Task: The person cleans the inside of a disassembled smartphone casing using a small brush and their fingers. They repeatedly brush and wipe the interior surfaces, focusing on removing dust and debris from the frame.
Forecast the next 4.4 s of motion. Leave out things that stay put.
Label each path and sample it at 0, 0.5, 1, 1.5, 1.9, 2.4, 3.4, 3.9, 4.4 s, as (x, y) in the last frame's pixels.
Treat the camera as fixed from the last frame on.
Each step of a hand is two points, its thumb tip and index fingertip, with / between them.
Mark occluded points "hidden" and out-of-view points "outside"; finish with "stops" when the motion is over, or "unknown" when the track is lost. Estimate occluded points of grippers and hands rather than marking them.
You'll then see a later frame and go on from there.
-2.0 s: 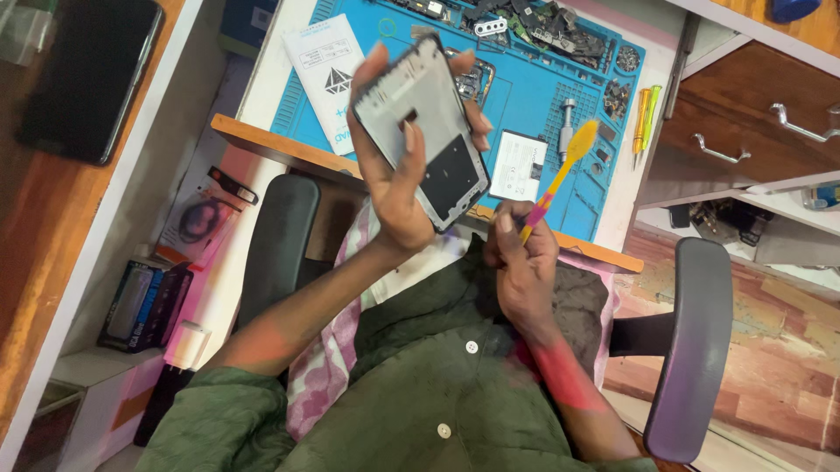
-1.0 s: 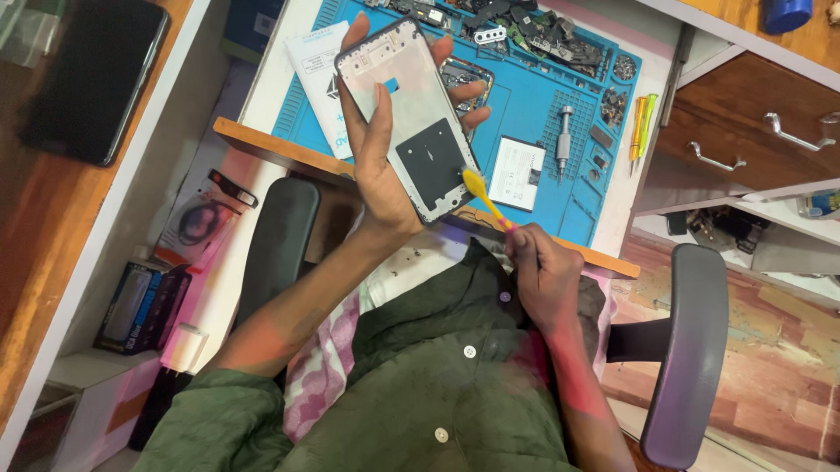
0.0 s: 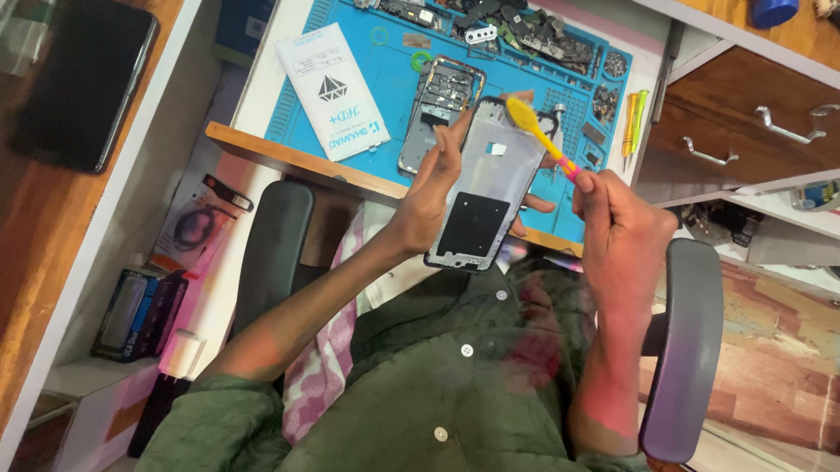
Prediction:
silver phone frame with black pad: (488, 184) (475, 173) (456, 153) (444, 147) (453, 152) (449, 151) (477, 178) (496, 190) (533, 173)
yellow and pink toothbrush: (568, 167) (501, 227) (484, 245) (666, 160) (664, 114) (648, 119) (646, 111) stops
small dark scraper blade: (593, 134) (593, 134) (593, 134) (593, 134) (593, 134) (593, 134) (627, 132) (647, 131) (697, 168)
left hand: (430, 134)/(512, 105) (391, 102)/(504, 88) (404, 83)/(469, 53) (388, 85)/(446, 45) (405, 86)/(464, 54) (402, 85)/(459, 56) (446, 122)/(478, 70) (460, 113)/(523, 87) (534, 231)/(451, 81)
right hand: (583, 167)/(585, 200) (523, 232)/(523, 237) (512, 248)/(501, 249) (688, 170)/(660, 184) (657, 132)/(666, 125) (644, 136)/(652, 130) (649, 109)/(637, 118) (563, 152)/(620, 139) (654, 152)/(665, 175)

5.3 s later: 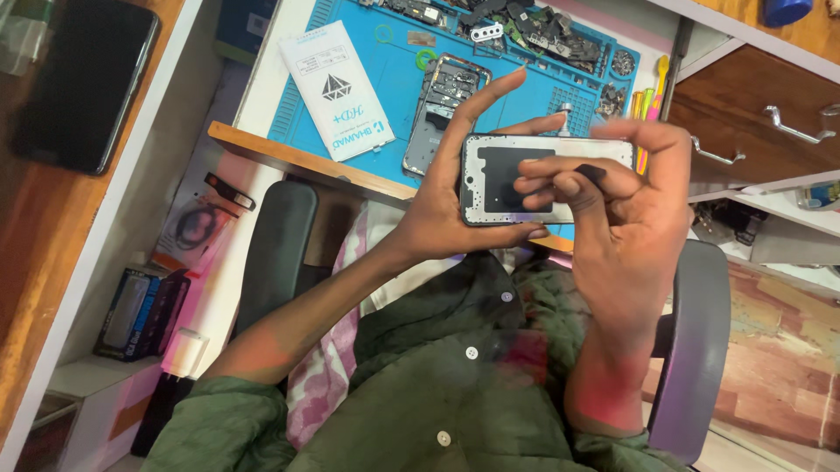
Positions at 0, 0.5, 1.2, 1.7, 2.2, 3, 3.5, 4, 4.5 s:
silver phone frame with black pad: (547, 180) (552, 189) (555, 197) (550, 196) (550, 205) (551, 206) (547, 207) (554, 215) (555, 214)
small dark scraper blade: (589, 174) (544, 174) (486, 173) (481, 187) (485, 187) (491, 186) (482, 195) (491, 199) (493, 198)
left hand: (537, 231)/(501, 87) (535, 244)/(521, 100) (536, 248)/(526, 115) (529, 250)/(528, 129) (527, 253)/(538, 136) (527, 256)/(539, 138) (526, 257)/(536, 146) (528, 261)/(546, 155) (529, 262)/(550, 154)
right hand: (568, 167)/(592, 134) (528, 188)/(512, 157) (498, 183)/(506, 165) (492, 192)/(490, 175) (495, 194)/(502, 169) (499, 194)/(506, 169) (493, 202)/(494, 186) (508, 205)/(508, 182) (507, 207)/(509, 182)

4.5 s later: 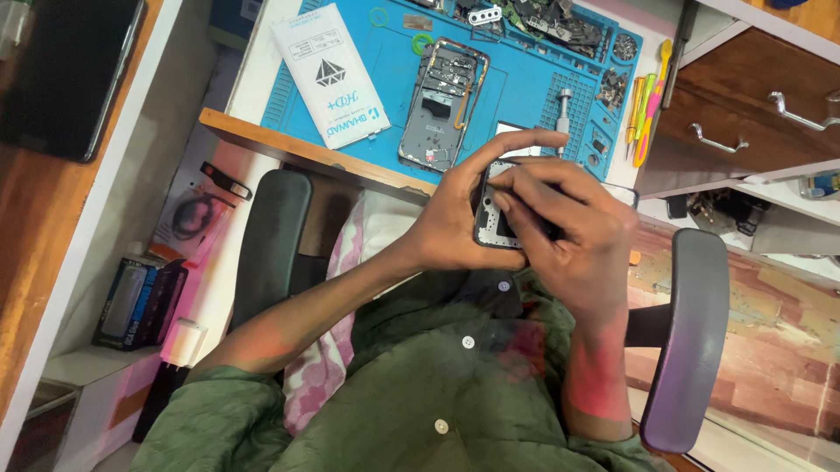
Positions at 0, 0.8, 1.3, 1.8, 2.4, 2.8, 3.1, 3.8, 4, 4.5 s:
small dark scraper blade: (491, 190) (501, 194) (501, 197) (499, 196) (503, 202) (504, 197) (519, 206) (503, 197) (501, 195) (502, 206)
left hand: (528, 256)/(550, 145) (535, 264)/(555, 149) (534, 263)/(555, 149) (529, 264)/(555, 144) (539, 271)/(563, 150) (552, 262)/(560, 139) (550, 263)/(554, 141) (555, 258)/(554, 134) (553, 258)/(553, 139) (531, 272)/(554, 154)
right hand: (506, 200)/(507, 174) (515, 203)/(521, 175) (519, 206)/(521, 177) (514, 205)/(519, 181) (520, 210)/(522, 182) (514, 206)/(518, 182) (525, 211)/(529, 185) (510, 211)/(521, 179) (513, 207)/(519, 183) (521, 214)/(520, 190)

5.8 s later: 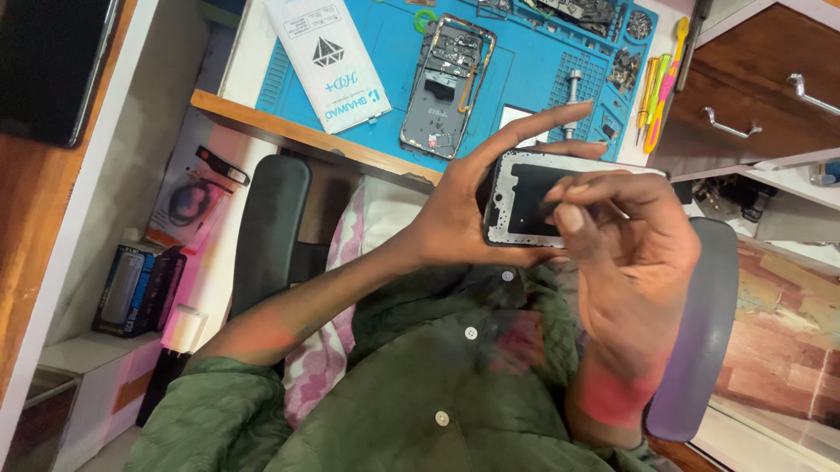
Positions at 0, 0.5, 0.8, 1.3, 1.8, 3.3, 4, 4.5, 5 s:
silver phone frame with black pad: (574, 203) (571, 192) (577, 189) (579, 188) (574, 183) (568, 187) (558, 176) (557, 170) (553, 171)
small dark scraper blade: (547, 208) (548, 221) (531, 194) (512, 185) (509, 183) (514, 194) (500, 203) (499, 178) (492, 182)
left hand: (552, 262)/(565, 121) (562, 245)/(560, 117) (562, 254)/(560, 115) (567, 245)/(561, 111) (560, 226)/(557, 114) (560, 242)/(560, 118) (549, 207)/(548, 102) (546, 208)/(541, 102) (541, 210)/(536, 104)
right hand: (562, 209)/(584, 191) (570, 212)/(564, 183) (536, 208)/(551, 173) (521, 205)/(537, 170) (512, 203)/(532, 173) (524, 208)/(532, 179) (512, 220)/(523, 191) (510, 192)/(521, 164) (502, 196)/(512, 168)

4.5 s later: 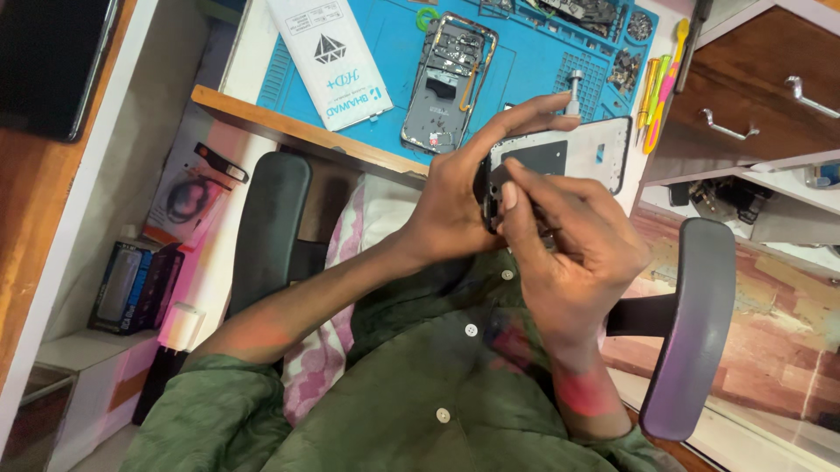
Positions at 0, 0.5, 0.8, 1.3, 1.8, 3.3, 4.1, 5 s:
silver phone frame with black pad: (558, 169) (553, 170) (562, 178) (568, 179) (553, 164) (492, 213) (490, 208) (495, 224)
yellow and pink toothbrush: (667, 87) (667, 87) (667, 87) (667, 87) (667, 87) (667, 87) (701, 76) (620, 197)
small dark scraper blade: (500, 177) (493, 181) (507, 187) (497, 185) (494, 210) (589, 158) stops
left hand: (547, 207)/(542, 101) (542, 209)/(537, 103) (545, 222)/(546, 103) (558, 232)/(548, 108) (551, 220)/(540, 105) (471, 167)/(564, 115) (471, 149)/(568, 109) (507, 177)/(584, 151)
right hand: (511, 191)/(522, 163) (502, 195)/(513, 167) (519, 199)/(527, 168) (511, 198)/(522, 170) (505, 221)/(513, 194) (652, 110)/(661, 104) (685, 122)/(702, 116) (611, 194)/(611, 197)

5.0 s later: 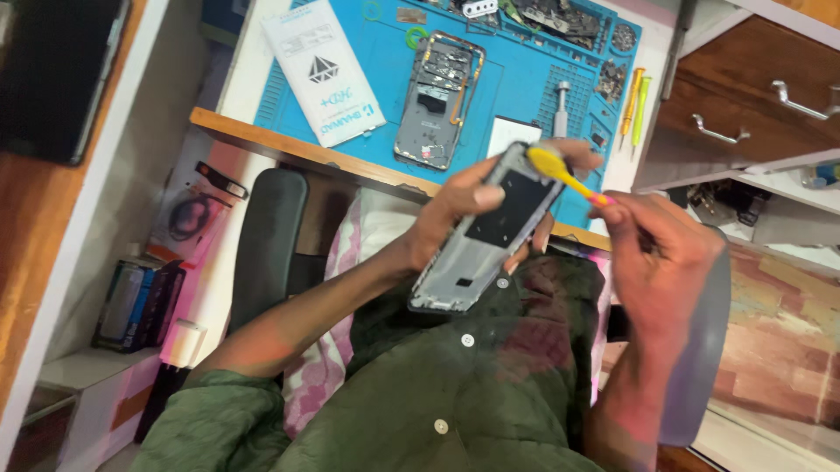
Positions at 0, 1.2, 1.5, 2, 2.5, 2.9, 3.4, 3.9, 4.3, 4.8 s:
silver phone frame with black pad: (487, 229) (475, 222) (490, 247) (465, 227) (485, 236) (485, 236) (498, 248) (476, 197) (461, 189) (428, 150)
yellow and pink toothbrush: (601, 201) (619, 211) (587, 212) (689, 194) (643, 213) (635, 219) (610, 217) (678, 131) (651, 110) (653, 119)
left hand: (495, 184)/(573, 156) (454, 172)/(552, 119) (496, 200)/(576, 159) (438, 173)/(551, 120) (463, 172)/(567, 139) (463, 170)/(567, 140) (502, 198)/(574, 158) (460, 162)/(508, 97) (391, 109)/(488, 90) (397, 127)/(415, 44)
right hand: (602, 196)/(603, 199) (619, 218)/(614, 184) (614, 227)/(589, 176) (685, 210)/(692, 167) (637, 216)/(657, 181) (623, 220)/(636, 191) (594, 216)/(589, 201) (679, 144)/(693, 110) (649, 119)/(657, 102) (580, 168)/(599, 159)

